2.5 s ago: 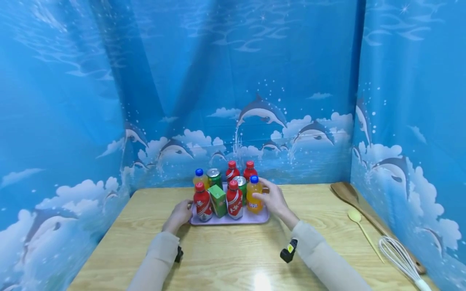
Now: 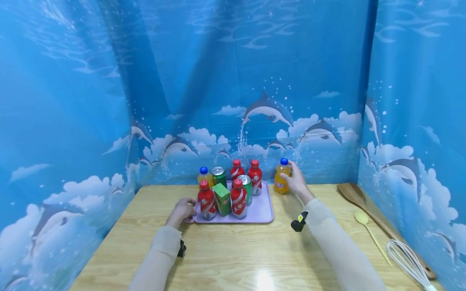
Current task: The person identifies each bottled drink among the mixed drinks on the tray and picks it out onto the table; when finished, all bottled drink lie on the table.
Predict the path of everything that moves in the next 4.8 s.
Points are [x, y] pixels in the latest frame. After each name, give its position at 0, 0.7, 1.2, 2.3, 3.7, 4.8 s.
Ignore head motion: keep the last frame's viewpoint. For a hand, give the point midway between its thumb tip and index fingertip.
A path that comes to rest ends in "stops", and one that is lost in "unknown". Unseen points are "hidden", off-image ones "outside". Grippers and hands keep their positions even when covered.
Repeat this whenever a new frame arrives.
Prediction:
red drink bottle: [239, 200] [239, 200] [239, 200] [237, 199] [285, 178] [301, 175]
right hand: [285, 166] [267, 166] [243, 186] [237, 194] [286, 171] [303, 168]

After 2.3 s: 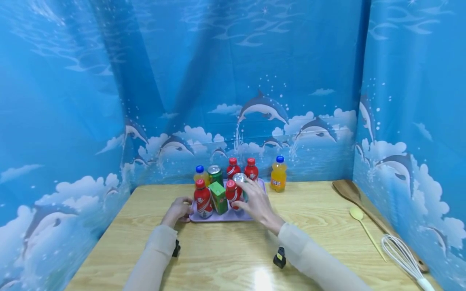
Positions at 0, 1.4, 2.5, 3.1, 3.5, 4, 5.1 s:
red drink bottle: [234, 197] [281, 176] [296, 172] stops
right hand: [233, 193] [282, 169] [299, 165] [299, 166] [299, 166] [299, 156] [254, 165]

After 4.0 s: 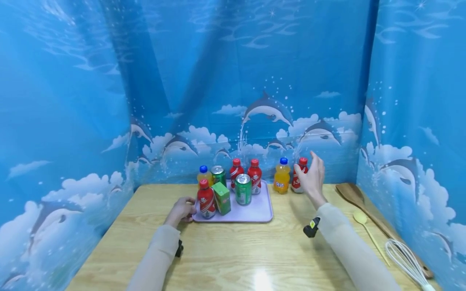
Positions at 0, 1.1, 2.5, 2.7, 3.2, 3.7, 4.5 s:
red drink bottle: [258, 175] [258, 175] [256, 173] [258, 171] [265, 169] [280, 173] [315, 175]
right hand: [303, 158] [258, 166] [256, 167] [258, 165] [266, 162] [281, 165] [317, 168]

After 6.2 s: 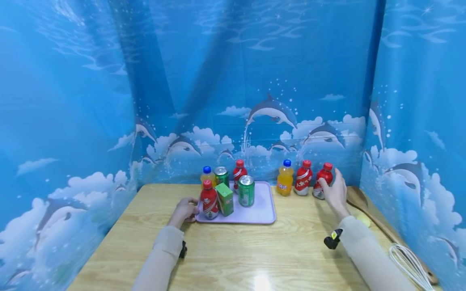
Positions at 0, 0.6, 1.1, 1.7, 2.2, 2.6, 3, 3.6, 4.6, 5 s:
red drink bottle: [239, 174] [239, 174] [239, 174] [239, 174] [239, 174] [239, 174] [239, 171] [247, 165] [264, 165] [276, 178]
right hand: [329, 171] [294, 159] [264, 160] [246, 165] [239, 171] [239, 174] [238, 167] [246, 159] [266, 157] [279, 169]

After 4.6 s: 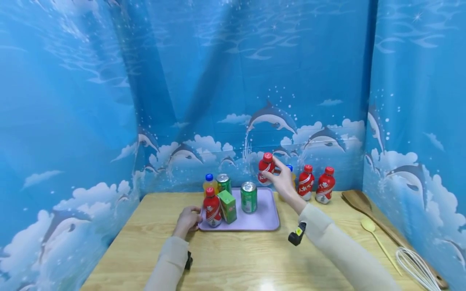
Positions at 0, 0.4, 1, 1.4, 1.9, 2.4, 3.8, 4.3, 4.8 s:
red drink bottle: [266, 170] [278, 183] [291, 191] [292, 196] stops
right hand: [267, 162] [280, 174] [291, 183] [293, 188] [293, 190] [294, 190] [244, 185] [221, 194] [211, 198]

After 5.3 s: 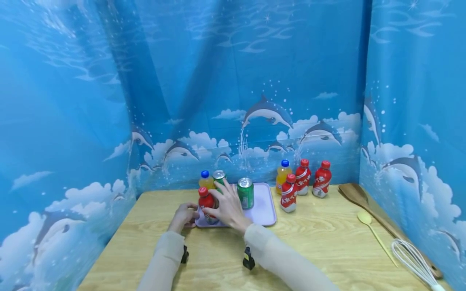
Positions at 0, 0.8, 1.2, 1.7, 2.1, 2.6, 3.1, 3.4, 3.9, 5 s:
red drink bottle: [208, 205] [206, 200] [209, 197] [214, 193] [231, 194] [262, 199] [294, 199] [304, 196] [307, 191] [307, 193]
right hand: [205, 200] [203, 195] [206, 191] [212, 187] [229, 187] [260, 191] [293, 190] [304, 186] [307, 181] [310, 178]

